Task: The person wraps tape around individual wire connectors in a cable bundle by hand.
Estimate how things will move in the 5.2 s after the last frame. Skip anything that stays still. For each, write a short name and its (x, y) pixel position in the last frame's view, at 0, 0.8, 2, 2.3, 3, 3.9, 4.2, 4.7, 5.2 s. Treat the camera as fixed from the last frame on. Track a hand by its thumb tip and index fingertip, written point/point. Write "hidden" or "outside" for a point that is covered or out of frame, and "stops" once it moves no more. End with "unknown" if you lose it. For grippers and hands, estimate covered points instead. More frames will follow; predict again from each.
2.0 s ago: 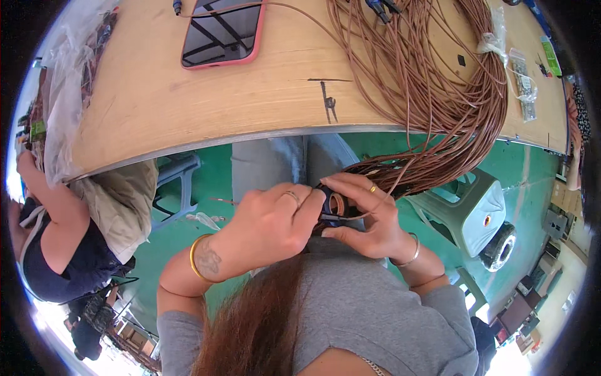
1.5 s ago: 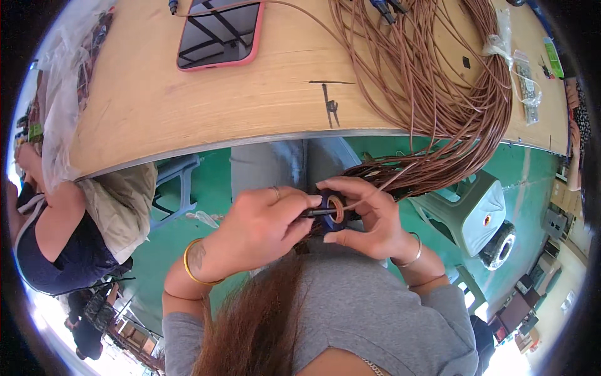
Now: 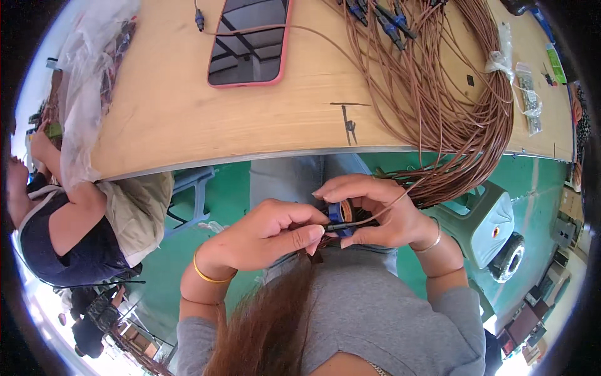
blue tape roll: (342, 216) (339, 218) hidden hidden hidden (347, 188) (346, 200) (349, 219) (358, 225)
brown cable with black connector: (338, 227) (337, 228) (326, 202) (352, 195) (362, 188) (344, 188) (343, 206) (335, 190) (339, 198)
left hand: (326, 233)/(333, 234) (325, 236)/(331, 236) (330, 209)/(336, 205) (352, 201)/(348, 203) (356, 195)/(346, 197) (341, 194)/(340, 208) (335, 212)/(335, 216) (325, 201)/(326, 193) (317, 217)/(323, 192)
right hand: (352, 249)/(334, 198) (353, 258)/(331, 222) (334, 216)/(332, 200) (358, 199)/(359, 187) (362, 191)/(358, 181) (351, 214)/(340, 170) (350, 233)/(339, 178) (349, 253)/(343, 197) (372, 253)/(345, 202)

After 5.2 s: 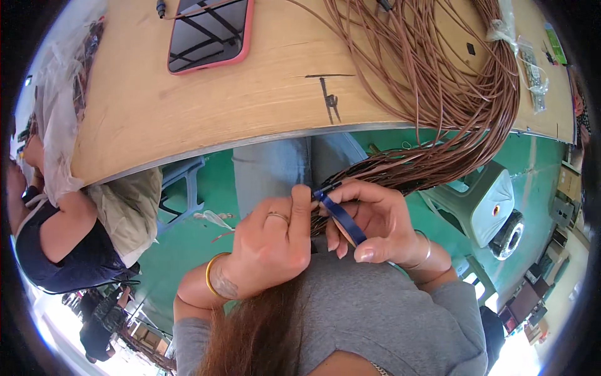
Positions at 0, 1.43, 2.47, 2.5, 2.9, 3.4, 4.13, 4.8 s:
brown cable with black connector: (324, 193) (316, 203) (347, 250) (347, 250) (347, 250) (350, 253) (355, 255) (356, 244)
left hand: (300, 213)/(305, 186) (299, 202)/(304, 239) (335, 254)/(334, 275) (335, 254)/(334, 275) (336, 255)/(332, 276) (340, 256)/(336, 279) (342, 258)/(341, 282) (342, 258)/(340, 259)
right hand: (362, 261)/(331, 196) (325, 212)/(312, 195) (342, 248)/(336, 234) (343, 249)/(337, 235) (349, 250)/(343, 238) (349, 250)/(347, 243) (345, 246)/(348, 251) (355, 247)/(350, 241)

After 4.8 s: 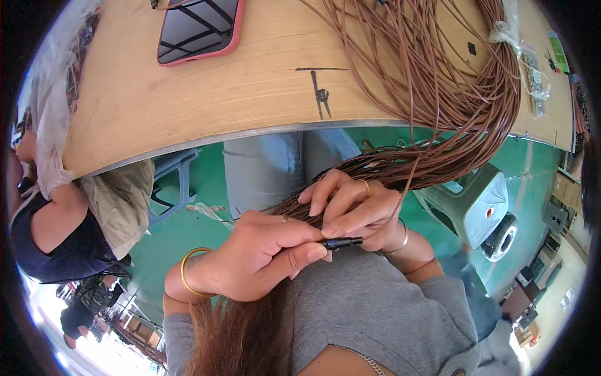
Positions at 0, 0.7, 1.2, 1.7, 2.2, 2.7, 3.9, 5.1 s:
brown cable with black connector: (342, 243) (343, 255) (344, 256) (347, 257) (349, 260) (347, 260) (352, 254) (318, 164)
left hand: (327, 256)/(325, 257) (329, 264)/(321, 272) (333, 264)/(324, 275) (334, 265)/(325, 277) (336, 266)/(327, 278) (335, 267)/(326, 280) (338, 263)/(329, 266) (299, 166)/(315, 200)
right hand: (340, 246)/(336, 240) (342, 247)/(337, 246) (339, 250)/(340, 246) (347, 254)/(347, 255) (353, 252)/(349, 254) (347, 254)/(345, 255) (351, 248)/(349, 250) (336, 196)/(327, 184)

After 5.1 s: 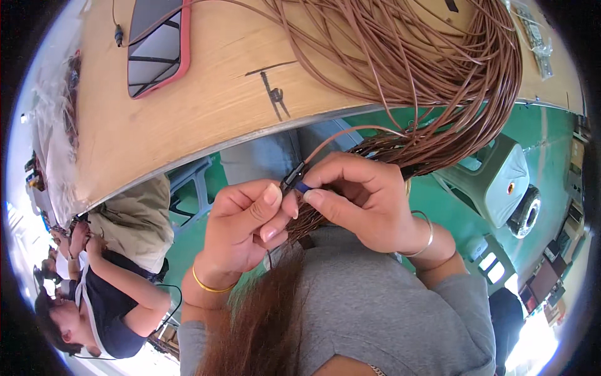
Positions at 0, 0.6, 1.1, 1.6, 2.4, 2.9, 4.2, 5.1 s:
blue tape roll: hidden hidden hidden hidden hidden (322, 163) (331, 212) (336, 219)
brown cable with black connector: (294, 178) (311, 185) (315, 166) (352, 165) (360, 169) (309, 147) (317, 179) (324, 187)
left hand: (273, 185)/(297, 213) (303, 204)/(306, 198) (313, 192)/(304, 173) (349, 173)/(337, 149) (352, 154)/(364, 182) (289, 159)/(312, 188) (308, 198)/(303, 183) (312, 196)/(318, 216)
right hand: (322, 203)/(311, 193) (333, 206)/(324, 202) (332, 188)/(329, 181) (352, 140)/(358, 150) (328, 126)/(339, 134) (330, 181)/(320, 147) (330, 247)/(320, 185) (328, 200)/(321, 183)

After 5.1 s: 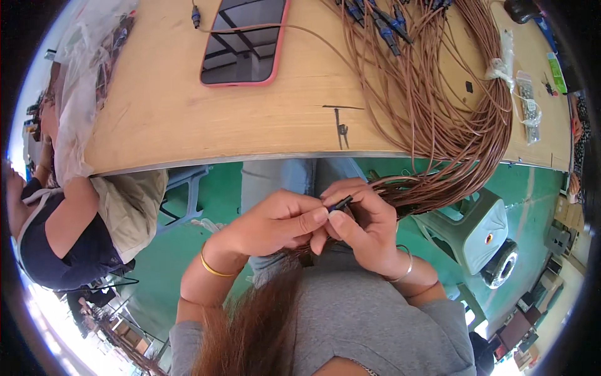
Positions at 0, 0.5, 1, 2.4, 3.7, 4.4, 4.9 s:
blue tape roll: (347, 233) (348, 238) (376, 260) (375, 204) (385, 232) (335, 223) (334, 220)
brown cable with black connector: (339, 205) (332, 218) (325, 220) hidden hidden hidden hidden
left hand: (329, 210)/(328, 231) (326, 232)/(326, 228) (321, 228)/(331, 229) (344, 141)/(350, 128) (348, 197)/(350, 182) (308, 223)/(313, 211) (328, 238)/(329, 205)
right hand: (339, 218)/(336, 201) (341, 265)/(331, 212) (366, 291)/(369, 224) (359, 254)/(382, 176) (374, 285)/(390, 206) (333, 259)/(343, 187) (330, 253)/(341, 195)

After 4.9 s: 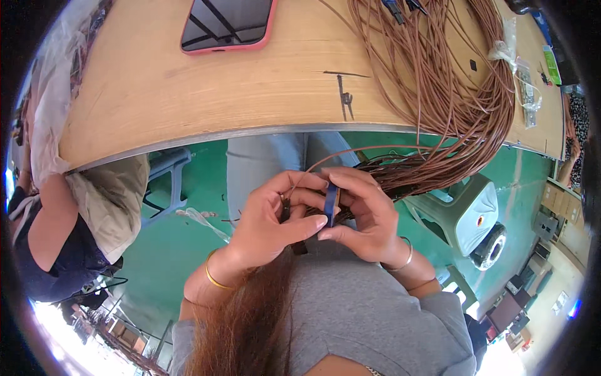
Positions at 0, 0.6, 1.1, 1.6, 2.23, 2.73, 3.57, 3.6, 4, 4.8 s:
blue tape roll: (332, 204) (328, 211) (338, 212) (328, 216) (332, 242) (354, 228) (285, 249) (285, 249) (298, 255) (304, 258)
brown cable with black connector: (285, 207) (290, 200) (314, 237) hidden hidden hidden (287, 265) (286, 266) (300, 269) (308, 274)
left hand: (326, 223)/(324, 188) (321, 206)/(320, 184) (315, 218)/(319, 211) (311, 232)/(316, 216) (325, 216)/(328, 207) (293, 231)/(301, 211) (271, 275)/(277, 274) (272, 275)/(278, 275) (283, 281)/(289, 278) (291, 288)/(293, 285)
right hand: (328, 239)/(338, 177) (325, 240)/(335, 183) (333, 238)/(341, 185) (326, 242)/(325, 189) (320, 250)/(314, 185) (356, 249)/(337, 205) (308, 293)/(273, 227) (310, 292)/(273, 227) (325, 296)/(284, 240) (329, 299)/(298, 269)

